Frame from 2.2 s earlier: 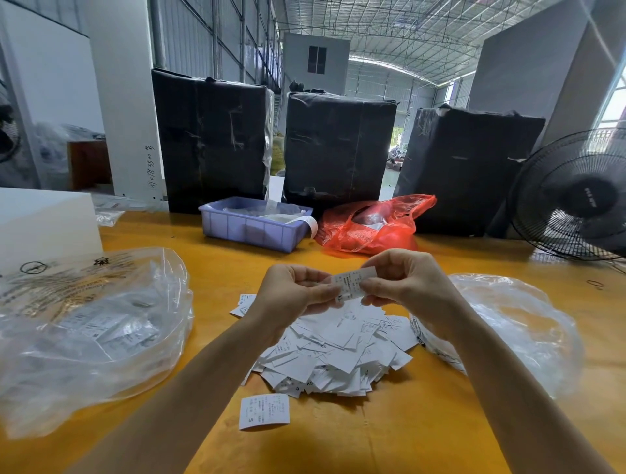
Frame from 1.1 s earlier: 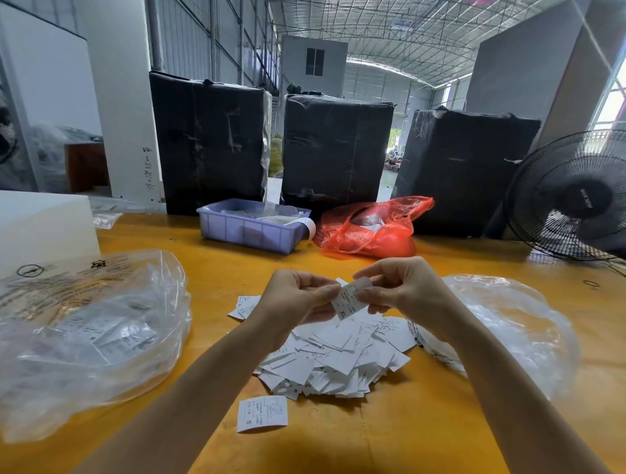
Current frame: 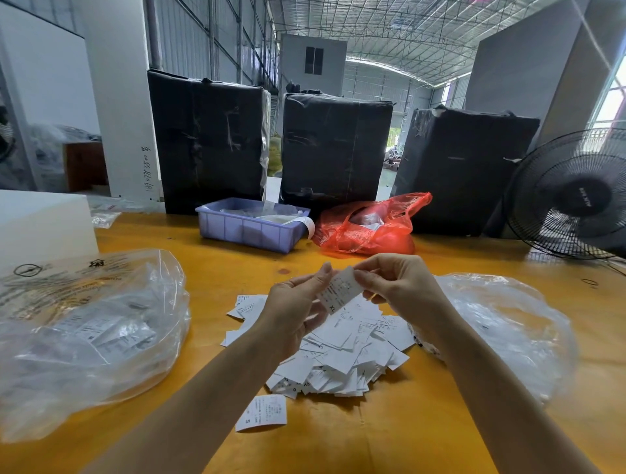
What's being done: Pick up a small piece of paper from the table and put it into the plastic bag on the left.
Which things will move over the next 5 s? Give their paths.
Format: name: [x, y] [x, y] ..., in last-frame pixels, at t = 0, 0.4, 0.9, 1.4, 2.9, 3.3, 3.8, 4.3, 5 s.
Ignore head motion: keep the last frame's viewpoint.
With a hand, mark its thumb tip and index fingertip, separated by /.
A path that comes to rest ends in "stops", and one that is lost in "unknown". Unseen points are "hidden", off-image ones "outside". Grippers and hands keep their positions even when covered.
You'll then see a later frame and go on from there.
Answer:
small white printed paper label: [340, 289] [323, 299] [327, 299] [335, 306] hidden hidden hidden hidden hidden
left hand: [333, 263]/[338, 278] [328, 262]/[339, 270] [332, 265]/[330, 272] [336, 290]/[331, 298] unknown
right hand: [352, 273]/[349, 277] [325, 288]/[327, 282] [340, 279]/[342, 285] [349, 283]/[349, 287] unknown

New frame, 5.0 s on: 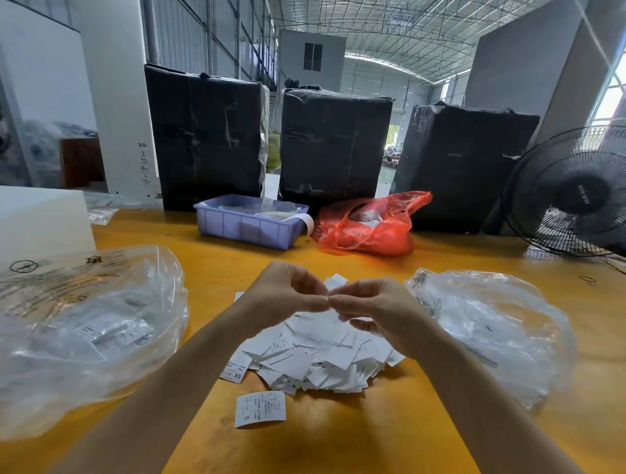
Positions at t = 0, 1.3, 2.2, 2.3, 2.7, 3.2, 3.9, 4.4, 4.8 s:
small white printed paper label: hidden hidden hidden hidden [335, 337] [348, 305] [365, 275] [362, 284] [362, 282]
left hand: [330, 306]/[328, 295] [310, 293]/[305, 287] [314, 297]/[306, 287] [316, 299]/[307, 289] [312, 289]/[309, 288] [322, 291]/[314, 282] [343, 300]/[335, 284] stops
right hand: [328, 301]/[326, 300] [352, 332]/[345, 350] [335, 359]/[334, 354] [332, 371]/[333, 355] [335, 323]/[338, 332] [353, 283]/[355, 296] [356, 270]/[356, 262] [349, 279]/[349, 273] [350, 277]/[350, 271]

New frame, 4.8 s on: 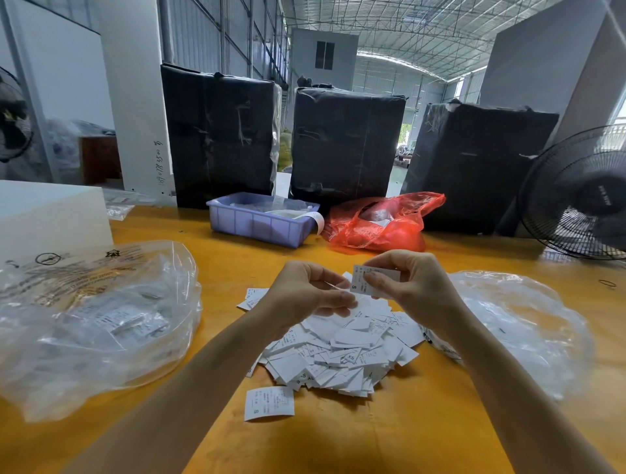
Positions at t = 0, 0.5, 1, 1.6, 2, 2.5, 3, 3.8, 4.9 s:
small white printed paper label: [374, 281] [379, 276] [361, 300] [367, 298] [370, 296] [368, 309] [377, 271] [372, 264] [371, 262]
left hand: [354, 299]/[348, 286] [353, 299]/[347, 284] [352, 303]/[348, 288] [347, 283]/[350, 282] [358, 302]/[362, 306] [364, 303]/[367, 301] [354, 279]/[359, 289] stops
right hand: [362, 276]/[361, 269] [369, 271]/[370, 262] [353, 303]/[353, 288] [362, 303]/[363, 268] [360, 303]/[362, 267] [358, 318]/[356, 269] [376, 267]/[381, 253] [371, 263]/[375, 255] [369, 261]/[375, 254]

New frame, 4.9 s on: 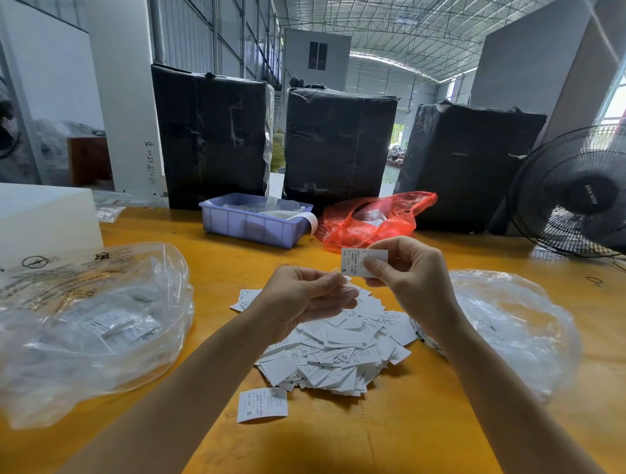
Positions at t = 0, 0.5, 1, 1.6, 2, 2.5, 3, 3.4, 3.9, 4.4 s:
small white printed paper label: [363, 262] [357, 272] [377, 256] [365, 264] [355, 279] [341, 298] [336, 295] [334, 301] [328, 297] [324, 299]
left hand: [345, 277]/[352, 285] [341, 274]/[347, 278] [345, 278]/[340, 272] [348, 277]/[341, 271] [338, 270]/[340, 273] [344, 274]/[347, 286] [337, 271]/[335, 279] [335, 277]/[332, 282] [329, 268]/[327, 270] [333, 278]/[329, 283]
right hand: [361, 260]/[366, 254] [354, 272]/[357, 263] [374, 256]/[378, 250] [362, 263]/[365, 257] [352, 278]/[355, 270] [349, 274]/[346, 275] [341, 275]/[340, 266] [344, 280]/[344, 284] stops

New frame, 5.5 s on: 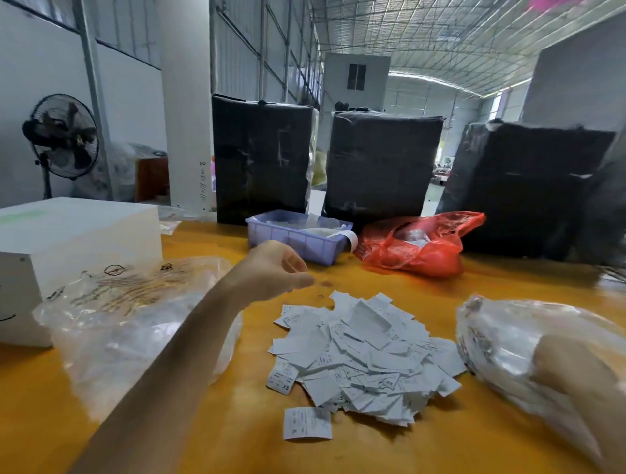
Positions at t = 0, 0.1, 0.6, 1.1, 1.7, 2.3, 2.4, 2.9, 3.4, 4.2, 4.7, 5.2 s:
small white printed paper label: hidden hidden hidden hidden hidden hidden hidden hidden [386, 339] [374, 379] [407, 320] [419, 297]
small clear plastic sleeve: hidden hidden hidden hidden [390, 306] [368, 306] [368, 306] [369, 307] [369, 308] [366, 306] [371, 304] [384, 308]
left hand: [317, 277]/[309, 273] [352, 302]/[342, 295] [388, 352]/[380, 341] [389, 334]/[385, 329] [386, 310]/[379, 301] [371, 315]/[364, 312] [373, 317]/[363, 313] [373, 318]/[364, 315] [370, 317]/[363, 312] [368, 314]/[357, 304] [374, 313]/[361, 300] [390, 323]/[380, 302]
right hand: [526, 366]/[544, 369] [530, 362]/[545, 368] [540, 353]/[527, 356] [517, 292]/[543, 317] [392, 318]/[389, 304] [373, 370]/[378, 351] [375, 369]/[379, 363] [367, 370]/[382, 362] [400, 341]/[403, 360] [379, 375]/[400, 378] [406, 319]/[410, 294] [412, 287]/[412, 268]

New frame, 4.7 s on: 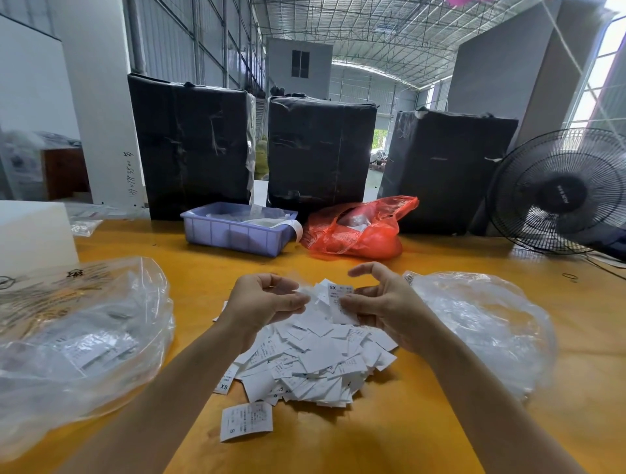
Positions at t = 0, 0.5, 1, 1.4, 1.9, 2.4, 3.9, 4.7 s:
small white printed paper label: [341, 303] [349, 279] [348, 289] [345, 296] [343, 299] [359, 277] [339, 305] [356, 279]
small clear plastic sleeve: [307, 291] [318, 293] hidden hidden hidden [321, 290] hidden [324, 289]
left hand: [309, 300]/[297, 288] [324, 308]/[314, 288] [326, 312]/[316, 293] [332, 319]/[321, 300] [337, 323]/[328, 309] [327, 297]/[330, 302] [335, 302]/[336, 303] [326, 286]/[333, 297]
right hand: [339, 302]/[344, 277] [343, 271]/[342, 251] [341, 280]/[336, 266] [338, 288]/[328, 276] [338, 290]/[338, 275] [352, 266]/[355, 258] [332, 295]/[331, 279] [348, 273]/[350, 261]

